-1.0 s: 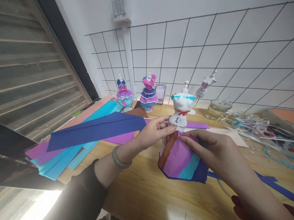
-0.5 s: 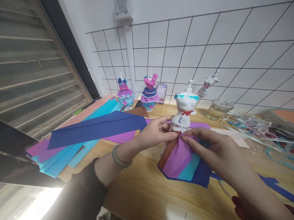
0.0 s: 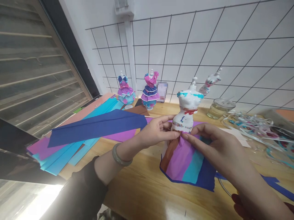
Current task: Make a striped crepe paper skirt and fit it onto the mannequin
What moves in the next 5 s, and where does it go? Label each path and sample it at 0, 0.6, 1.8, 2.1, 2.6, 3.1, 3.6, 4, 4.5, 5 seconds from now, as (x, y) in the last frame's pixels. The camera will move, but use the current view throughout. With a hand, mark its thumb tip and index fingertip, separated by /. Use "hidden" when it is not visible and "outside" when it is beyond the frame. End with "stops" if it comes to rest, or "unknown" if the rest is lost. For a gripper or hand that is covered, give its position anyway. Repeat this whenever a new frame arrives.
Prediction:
striped crepe paper skirt: (187, 160) (185, 161) (182, 159) (186, 166) (188, 168) (187, 164) (184, 161) (188, 165) (188, 161) (188, 161)
left hand: (183, 136)/(185, 119) (183, 138)/(188, 121) (181, 131)/(177, 114) (182, 132)/(179, 116) (183, 132)/(179, 114) (184, 132)/(180, 114) (183, 132)/(180, 114) (184, 133)/(180, 114) (185, 133)/(183, 114) (183, 129)/(182, 116)
right hand: (184, 135)/(190, 137) (182, 134)/(184, 123) (185, 140)/(182, 139) (187, 139)/(182, 140) (189, 139)/(184, 142) (187, 138)/(181, 137) (186, 138)/(183, 141) (187, 137)/(183, 137) (186, 135)/(188, 139) (185, 135)/(189, 138)

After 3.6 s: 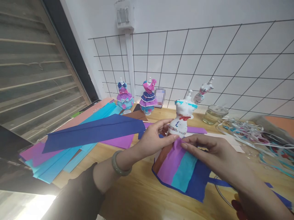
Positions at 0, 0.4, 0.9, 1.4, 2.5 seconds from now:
right hand: (182, 144)/(179, 146) (183, 143)/(179, 143) (182, 140)/(184, 144) (181, 141)/(185, 143) (182, 143)/(182, 147)

